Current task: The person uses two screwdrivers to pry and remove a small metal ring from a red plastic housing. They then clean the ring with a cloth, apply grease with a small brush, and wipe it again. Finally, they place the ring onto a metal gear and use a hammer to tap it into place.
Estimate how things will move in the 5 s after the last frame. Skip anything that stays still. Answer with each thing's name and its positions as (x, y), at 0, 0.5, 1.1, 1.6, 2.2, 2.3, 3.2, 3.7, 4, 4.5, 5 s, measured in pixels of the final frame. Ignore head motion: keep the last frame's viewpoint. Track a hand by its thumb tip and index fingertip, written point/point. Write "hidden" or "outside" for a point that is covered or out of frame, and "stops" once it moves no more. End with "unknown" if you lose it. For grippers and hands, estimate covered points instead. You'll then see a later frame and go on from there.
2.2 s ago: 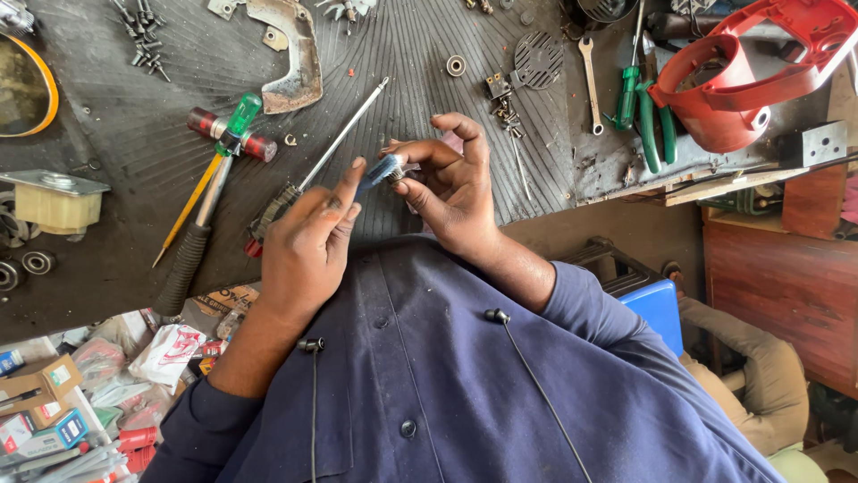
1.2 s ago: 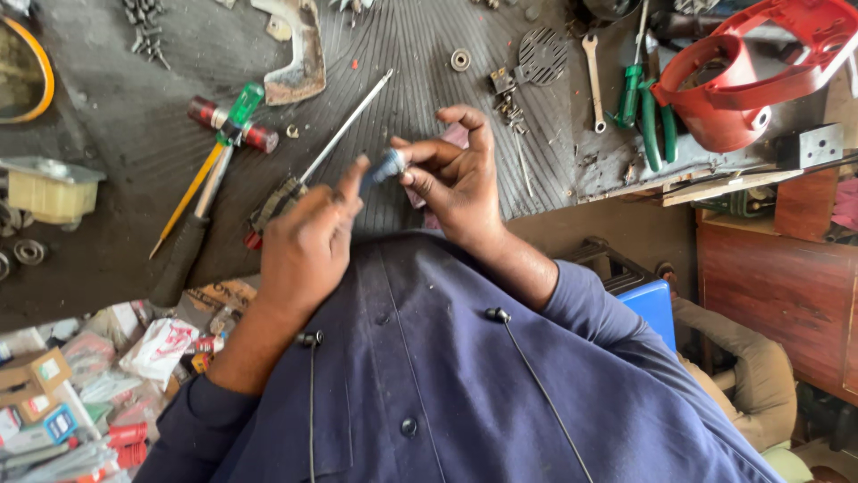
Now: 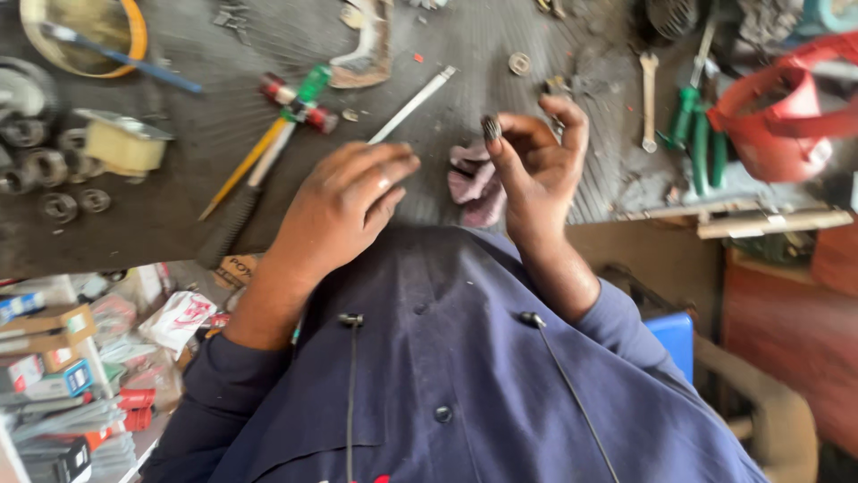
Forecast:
small metal pinion gear: (491, 127) (524, 155) (451, 207) hidden hidden hidden hidden hidden hidden hidden hidden
pink cloth rag: (475, 184) (496, 175) (405, 210) (308, 257) (278, 330) (280, 332) (282, 340) (320, 287) (363, 240) (419, 180) (418, 157)
left hand: (392, 190)/(400, 156) (481, 155)/(470, 140) (425, 191)/(436, 172) (360, 237)/(351, 205) (313, 317)/(308, 315) (315, 314)/(310, 310) (325, 322)/(319, 300) (348, 273)/(339, 259) (374, 227)/(366, 213) (410, 183)/(406, 164) (405, 163)/(400, 136)
right hand: (494, 142)/(545, 102) (520, 167)/(580, 134) (455, 216)/(507, 171) (348, 277)/(342, 223) (350, 304)/(352, 318) (339, 313)/(345, 316) (331, 346)/(334, 315) (362, 292)/(366, 269) (397, 246)/(394, 230) (440, 184)/(435, 174) (431, 169)/(426, 160)

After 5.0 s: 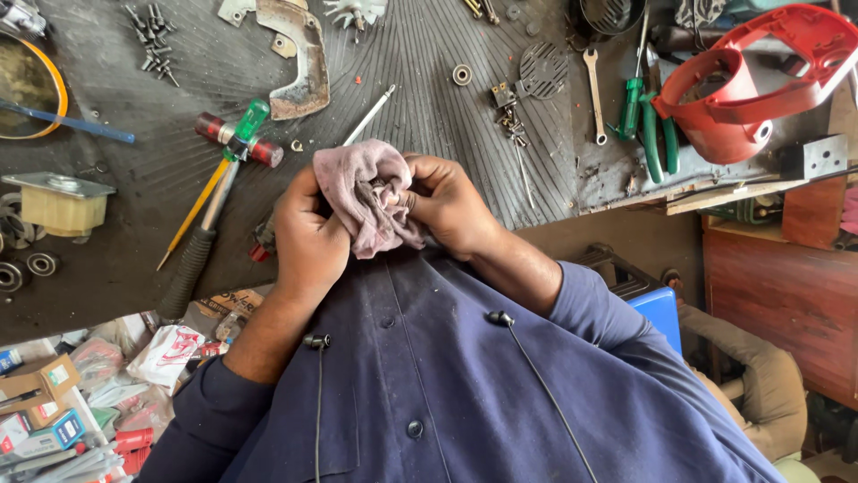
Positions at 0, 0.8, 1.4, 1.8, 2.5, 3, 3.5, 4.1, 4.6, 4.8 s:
small metal pinion gear: hidden hidden hidden hidden hidden hidden (394, 194) (380, 207) (364, 223) (375, 226)
pink cloth rag: (367, 196) (359, 194) (360, 195) (375, 198) (365, 202) (362, 209) (367, 201) (393, 208) (532, 135) (683, 63)
left hand: (360, 196)/(351, 169) (358, 193)/(352, 178) (355, 193)/(345, 178) (372, 204)/(362, 181) (369, 201)/(356, 181) (358, 202)/(350, 190) (297, 188)/(285, 168) (385, 224)/(369, 190) (373, 236)/(347, 213) (383, 242)/(358, 213)
right hand: (388, 198)/(382, 189) (385, 210)/(381, 189) (385, 211)/(380, 187) (392, 197)/(394, 187) (386, 204)/(380, 189) (384, 215)/(377, 207) (396, 206)/(388, 199) (390, 214)/(384, 211) (536, 115)/(558, 79) (676, 55)/(721, 17)

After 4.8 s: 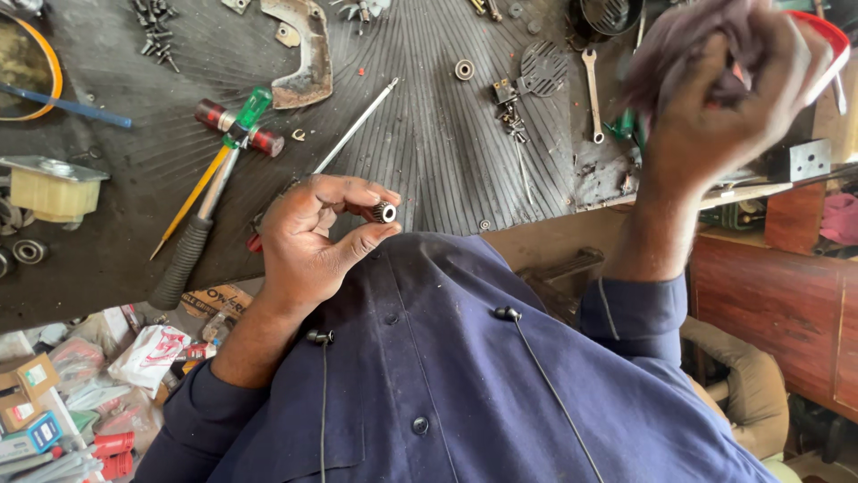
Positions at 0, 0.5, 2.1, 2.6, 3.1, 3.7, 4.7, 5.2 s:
small metal pinion gear: (385, 212) (390, 213) (393, 185) (395, 178) stops
pink cloth rag: (690, 56) outside stops
small ball bearing: (464, 70) (464, 70) (464, 70) (464, 70) (464, 70) (464, 70) (461, 76) (380, 209)
motor armature with white fan: (363, 7) (363, 7) (363, 7) (363, 7) (363, 7) (363, 7) (364, 110) (365, 181)
left hand: (392, 228)/(367, 198) (394, 228)/(377, 201) (395, 196)/(394, 174) (389, 192)/(386, 175) (399, 153)/(396, 128) (392, 167)/(391, 165) unknown
right hand: (683, 49)/(729, 12) (627, 81)/(641, 16) (502, 32)/(504, 20) unknown

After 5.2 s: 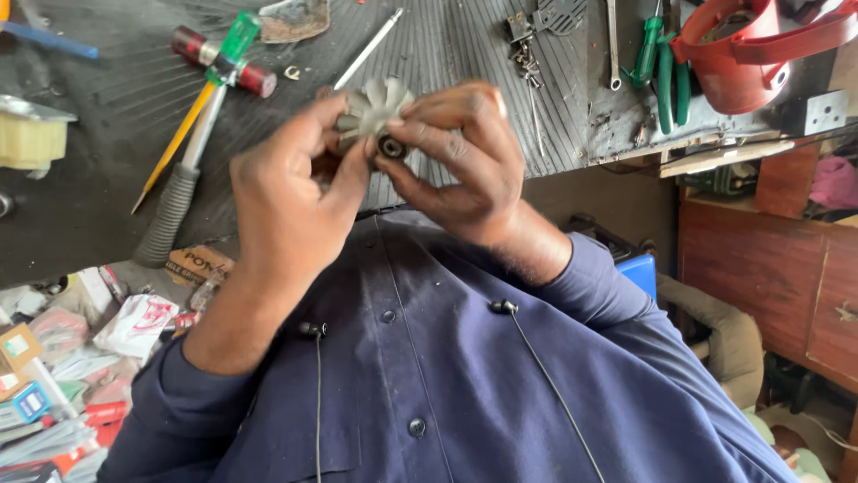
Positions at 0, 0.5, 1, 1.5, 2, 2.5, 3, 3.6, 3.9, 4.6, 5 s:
small ball bearing: (391, 145) (191, 386) outside (13, 454) outside outside outside outside outside (15, 354) (97, 277)
motor armature with white fan: (371, 118) (152, 360) outside outside outside outside outside outside outside (4, 345) (16, 336)
left hand: (367, 138)/(353, 92) (155, 390)/(129, 335) outside/(25, 464) outside outside outside outside outside outside outside/(79, 263) outside/(98, 269)
right hand: (378, 154)/(395, 123) (201, 408)/(182, 365) outside (16, 471)/(5, 408) outside outside outside outside outside outside outside

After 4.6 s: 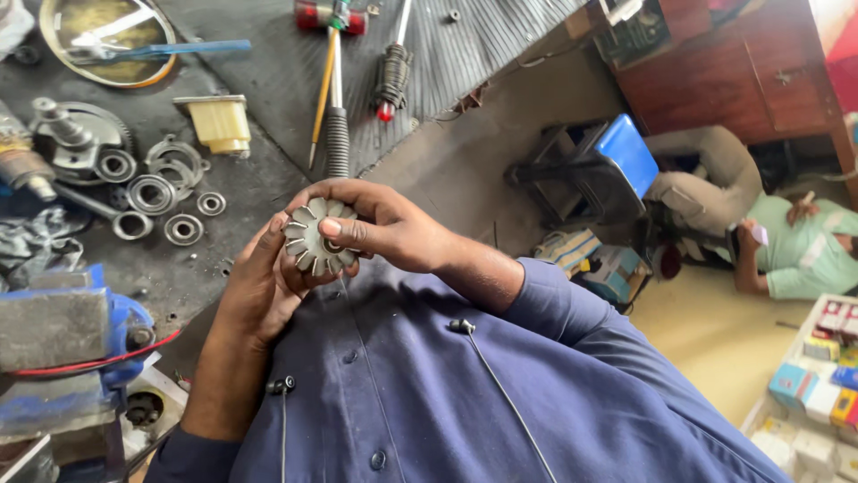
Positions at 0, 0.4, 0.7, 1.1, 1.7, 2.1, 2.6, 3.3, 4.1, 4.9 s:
small ball bearing: (331, 239) (334, 187) (336, 153) (335, 149) (326, 180) (326, 190) (258, 236) hidden hidden hidden
motor armature with white fan: (319, 237) (337, 210) (336, 154) (334, 150) (327, 184) (326, 192) (246, 247) (150, 277) (114, 246) (145, 227)
metal block with holes: hidden hidden outside outside outside outside (421, 15) (197, 185) (209, 224) hidden
left hand: (272, 216)/(307, 196) (283, 198)/(334, 180) (319, 149)/(339, 131) (324, 161)/(318, 136) (323, 195)/(310, 170) (321, 205)/(309, 178) (248, 273)/(235, 251) (198, 245)/(65, 316) (146, 236)/(76, 257) (165, 229)/(100, 245)
right hand: (326, 229)/(294, 208) (340, 227)/(323, 133) (516, 29)/outside outside outside outside (416, 18)/outside (258, 232)/(178, 161) (207, 242)/(153, 196) unknown

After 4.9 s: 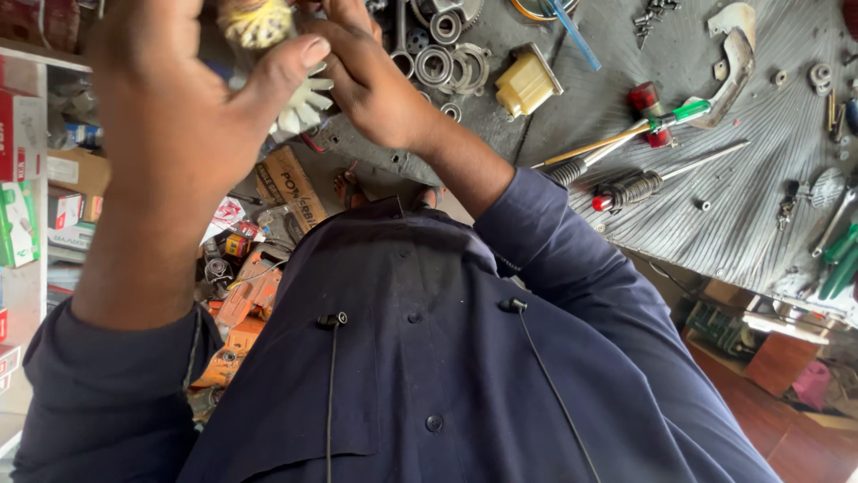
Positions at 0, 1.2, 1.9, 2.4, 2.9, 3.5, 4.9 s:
small ball bearing: hidden hidden hidden (226, 29) (195, 88) hidden (232, 186)
motor armature with white fan: (271, 47) (258, 37) (277, 46) (189, 17) (102, 47) (209, 174) (129, 152)
metal block with holes: hidden (306, 88) hidden hidden (299, 50) (308, 49) (293, 74)
left hand: (281, 66)/(227, 17) (261, 49)/outside (257, 1)/(240, 3) outside (15, 54)/(74, 14) (164, 150)/(218, 149) (73, 153)/(120, 130)

